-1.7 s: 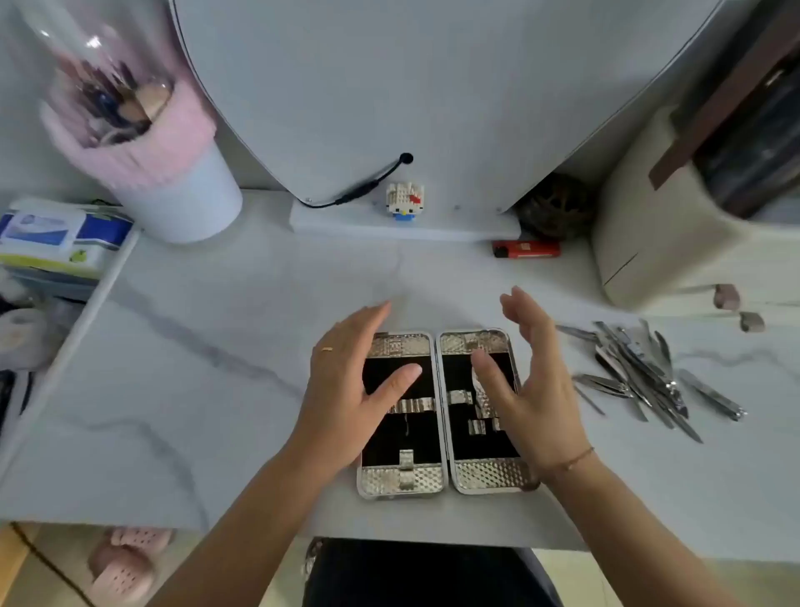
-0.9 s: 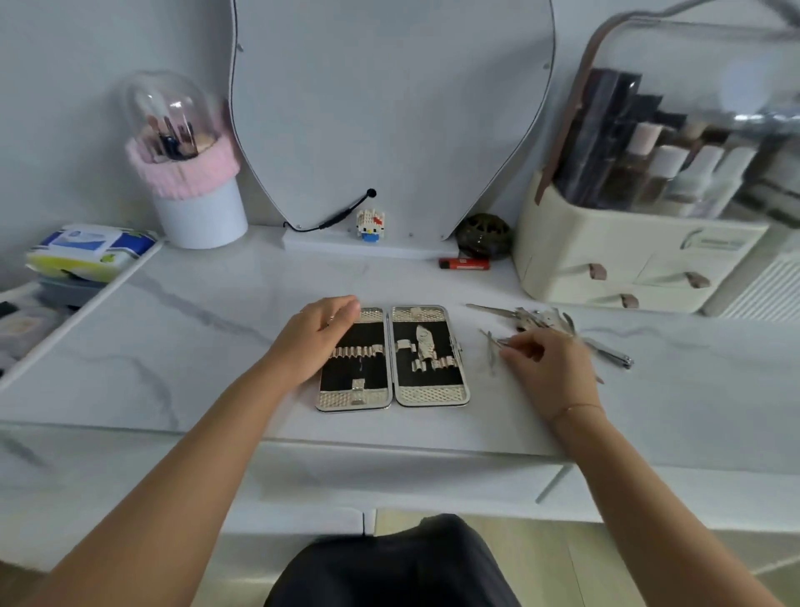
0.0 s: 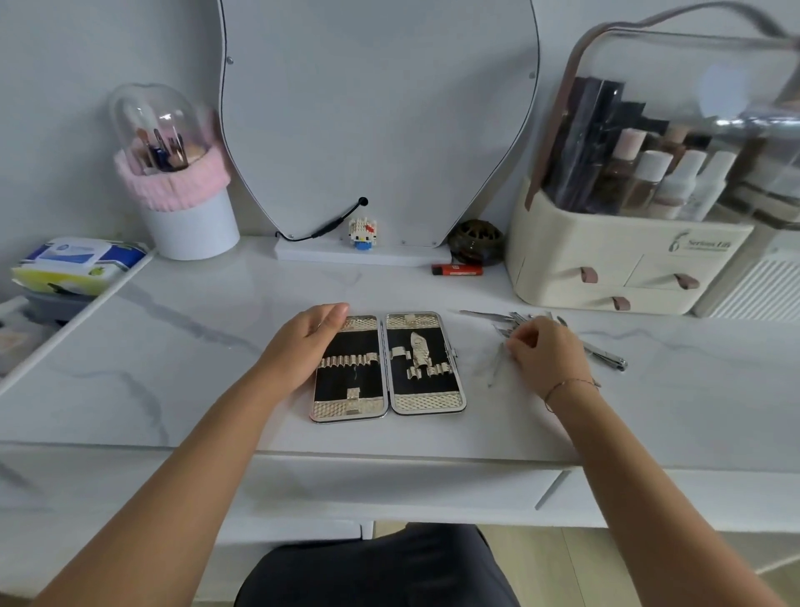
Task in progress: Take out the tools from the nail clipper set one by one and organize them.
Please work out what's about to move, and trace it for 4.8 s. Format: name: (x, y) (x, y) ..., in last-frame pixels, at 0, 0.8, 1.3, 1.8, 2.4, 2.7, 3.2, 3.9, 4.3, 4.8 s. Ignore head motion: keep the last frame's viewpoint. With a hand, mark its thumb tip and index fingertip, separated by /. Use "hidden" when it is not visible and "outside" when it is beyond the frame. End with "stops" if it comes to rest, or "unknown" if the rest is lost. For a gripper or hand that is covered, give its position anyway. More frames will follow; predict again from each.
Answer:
thin metal pick rod: (504, 333) (439, 342) (437, 344) (433, 355) (443, 363) stops
small metal ear pick: (496, 365) hidden hidden hidden hidden (495, 372) (489, 361) (344, 336) (331, 344) (333, 343)
left hand: (344, 304)/(352, 304) (342, 301)/(354, 307) (342, 303)/(355, 309) (349, 309)/(357, 319) (352, 311)/(355, 315) (355, 306)/(360, 317) (354, 305)/(358, 322) (310, 302)/(332, 316) (304, 299)/(336, 315) (302, 300)/(339, 316)
right hand: (514, 339)/(511, 342) (440, 322)/(437, 304) (435, 322)/(429, 307) (433, 324)/(421, 328) (461, 326)/(451, 306) (492, 354)/(509, 366) (496, 359)/(514, 373) (342, 312)/(340, 301) (330, 322)/(330, 312) (348, 316)/(332, 317)

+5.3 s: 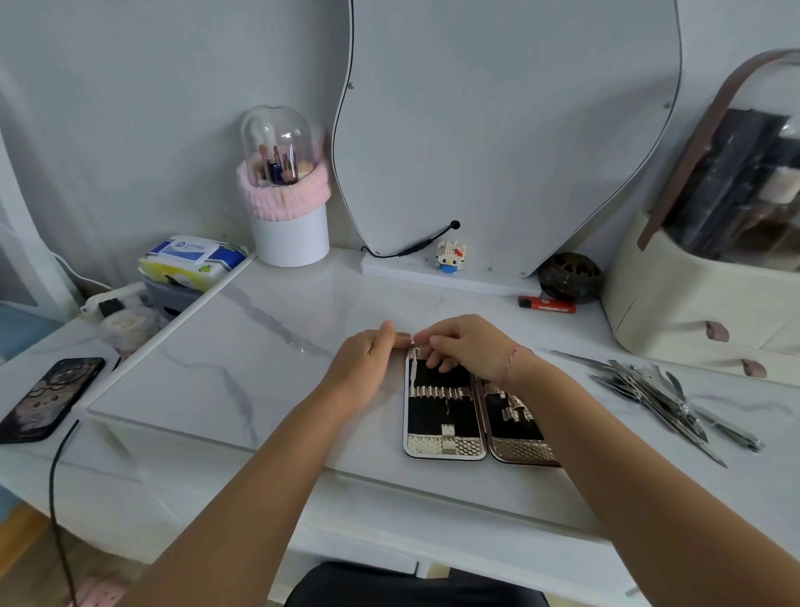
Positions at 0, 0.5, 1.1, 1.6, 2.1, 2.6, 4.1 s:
small metal ear pick: (414, 368) (413, 372) (412, 387) stops
flat pointed metal nail file: (580, 359) (580, 359) (580, 359) (580, 359) (572, 355) (468, 370) (447, 361)
right hand: (436, 339)/(416, 341) (428, 335)/(413, 343) (422, 347)/(410, 357) (613, 384)/(617, 379) (579, 354)/(579, 357) (468, 357)/(475, 360) (461, 334)/(449, 332)

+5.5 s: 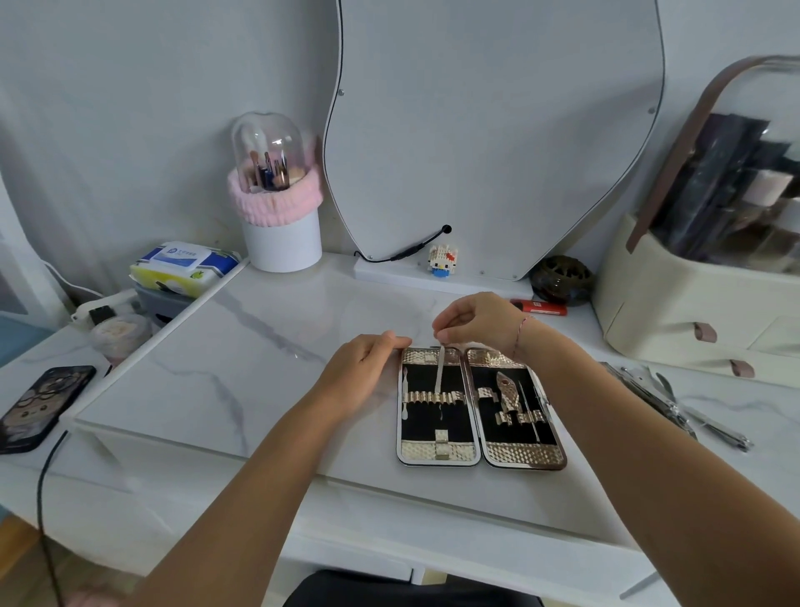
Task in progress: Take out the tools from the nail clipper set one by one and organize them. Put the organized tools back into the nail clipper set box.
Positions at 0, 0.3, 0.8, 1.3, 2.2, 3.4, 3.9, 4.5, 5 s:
flat pointed metal nail file: (440, 369) (438, 373) (438, 390) stops
small nail clipper: hidden hidden (605, 390) (605, 390) (607, 389) (449, 398) (461, 405) (475, 445) (456, 444)
left hand: (389, 331)/(415, 339) (390, 331)/(415, 343) (390, 332)/(414, 347) (390, 334)/(414, 346) (396, 336)/(419, 349) (424, 375)/(431, 392) (437, 393)/(434, 401) (449, 467)/(433, 395) (447, 463)/(429, 390)
right hand: (440, 340)/(436, 331) (430, 340)/(431, 338) (441, 349)/(426, 353) (447, 361)/(426, 353) (597, 389)/(601, 389) (470, 382)/(469, 383) (484, 395)/(482, 391) (501, 438)/(503, 445) (478, 438)/(479, 444)

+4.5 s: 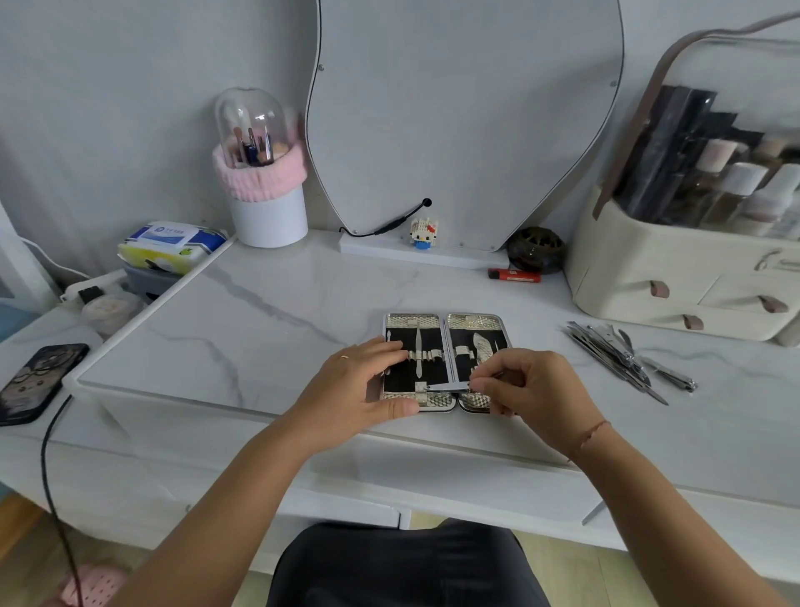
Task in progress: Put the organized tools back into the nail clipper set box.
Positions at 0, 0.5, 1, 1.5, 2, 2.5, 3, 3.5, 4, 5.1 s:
small nail clipper: (450, 387) (433, 387) (417, 387) (405, 387) (412, 385) (432, 378) stops
large nail clipper: hidden hidden hidden hidden (621, 347) (616, 343) (611, 340) (608, 328) (475, 354) (458, 331)
left hand: (426, 404)/(414, 350) (425, 402)/(411, 347) (425, 402)/(409, 349) (423, 404)/(410, 347) (423, 410)/(410, 343) (438, 399)/(419, 341) (437, 369)/(415, 326) (430, 355)/(415, 332) (436, 331)/(449, 365) (458, 375)/(460, 386)
right hand: (474, 383)/(476, 387) (454, 383)/(454, 388) (446, 384)/(442, 378) (411, 377)/(404, 368) (422, 387)/(418, 378) (513, 342)/(512, 334) (606, 344)/(610, 336) (605, 331)/(601, 328) (459, 350)/(456, 348) (457, 312)/(450, 326)

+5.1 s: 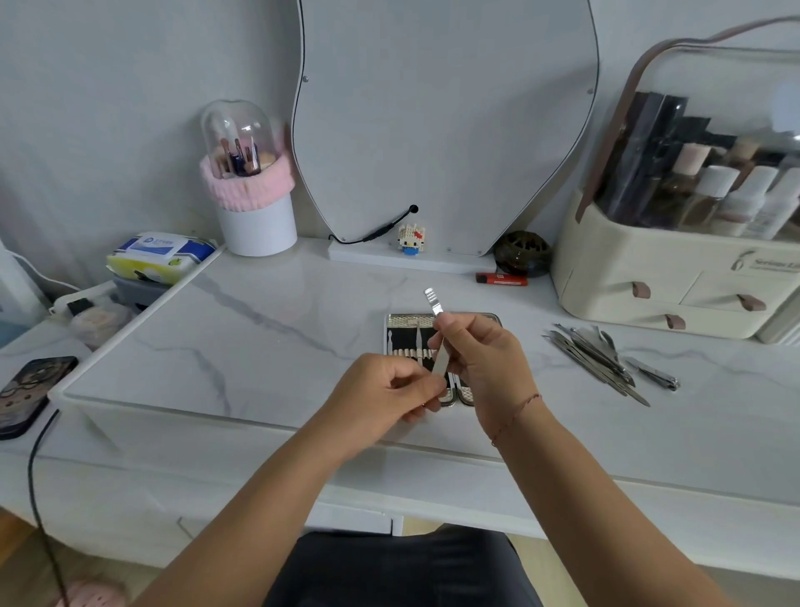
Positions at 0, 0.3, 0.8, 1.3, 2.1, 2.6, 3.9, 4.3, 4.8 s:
large nail clipper: (440, 335) (419, 373) (397, 373) (381, 386) (432, 389) (423, 394) stops
metal cuticle pusher: hidden hidden hidden hidden hidden hidden (573, 340) (503, 327) (403, 325)
left hand: (442, 379)/(444, 390) (414, 349)/(420, 337) (386, 354)/(392, 357) (360, 367)/(366, 368) (429, 396)/(431, 374) (420, 382)/(417, 359) (405, 358)/(411, 353) (391, 334)/(388, 317) (381, 325)/(394, 340)
right hand: (440, 317)/(434, 331) (403, 350)/(403, 359) (430, 381)/(423, 375) (472, 366)/(466, 363) (452, 382)/(447, 376) (505, 353)/(505, 349) (577, 345)/(579, 343) (506, 302)/(509, 277) (405, 302)/(404, 298)

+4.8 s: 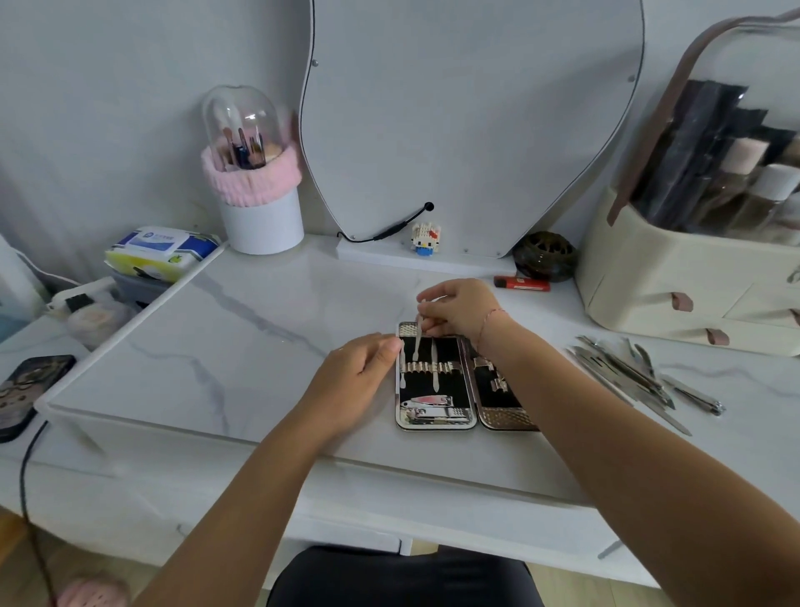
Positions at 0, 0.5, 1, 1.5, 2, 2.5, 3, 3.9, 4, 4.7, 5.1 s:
metal cuticle pusher: (418, 335) (412, 337) (417, 337) (421, 337) (416, 347) (416, 365) stops
slim metal needle tool: hidden hidden hidden hidden hidden hidden hidden (578, 366) (576, 362) (501, 330) (421, 323)
right hand: (420, 309)/(418, 304) (416, 316)/(414, 311) (420, 306)/(420, 306) (423, 308)/(423, 307) (415, 315)/(413, 314) (412, 326)/(417, 337) (512, 330)/(509, 330) (591, 370)/(619, 395) (583, 367)/(602, 397) (498, 334)/(491, 292) (415, 322)/(421, 295)

